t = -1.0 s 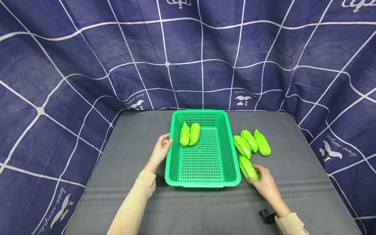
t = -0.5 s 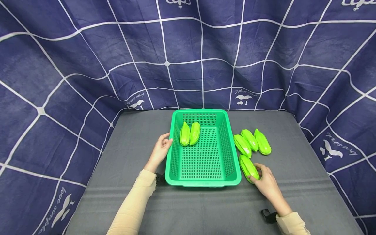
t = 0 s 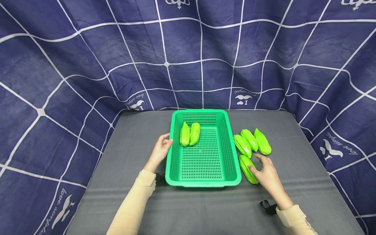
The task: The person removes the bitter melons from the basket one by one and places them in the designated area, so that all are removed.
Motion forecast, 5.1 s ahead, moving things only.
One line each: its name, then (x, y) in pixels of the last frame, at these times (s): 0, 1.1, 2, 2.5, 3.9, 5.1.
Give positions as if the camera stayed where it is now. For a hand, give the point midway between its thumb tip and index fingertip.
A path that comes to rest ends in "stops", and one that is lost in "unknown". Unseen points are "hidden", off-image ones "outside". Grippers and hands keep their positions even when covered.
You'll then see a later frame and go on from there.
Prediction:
green bitter melon: (195, 133) (195, 133) (195, 133) (195, 133) (197, 133) (217, 127)
right hand: (253, 163) (218, 128) (196, 130) (194, 132) (197, 133) (219, 127)

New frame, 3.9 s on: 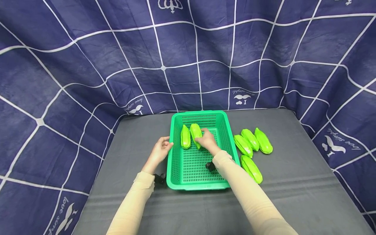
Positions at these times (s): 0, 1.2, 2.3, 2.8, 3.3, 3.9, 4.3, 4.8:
green bitter melon: (196, 134) (215, 129) (266, 150) (268, 162) (267, 167) stops
right hand: (197, 135) (218, 128) (271, 151) (273, 163) (272, 167) stops

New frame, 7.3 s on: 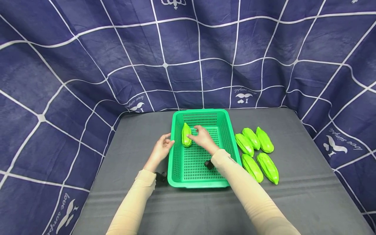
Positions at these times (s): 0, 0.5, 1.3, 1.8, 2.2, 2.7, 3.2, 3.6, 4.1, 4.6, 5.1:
green bitter melon: (186, 135) (186, 134) (186, 133) (188, 134) (191, 133) (193, 130) (197, 123) (213, 124) (244, 128) (265, 139) (281, 152)
right hand: (188, 131) (186, 135) (185, 138) (188, 138) (192, 136) (194, 132) (199, 127) (217, 127) (248, 132) (270, 143) (287, 159)

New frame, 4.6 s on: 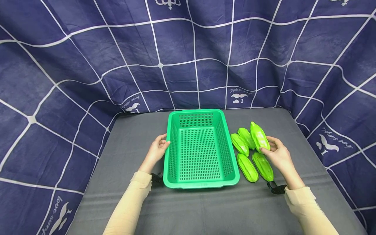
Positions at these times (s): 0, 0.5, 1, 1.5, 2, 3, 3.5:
green bitter melon: (260, 138) (275, 151) (280, 163) (275, 168) stops
right hand: (265, 143) (281, 158) (287, 170) (281, 175) (279, 174) (280, 173) (283, 166)

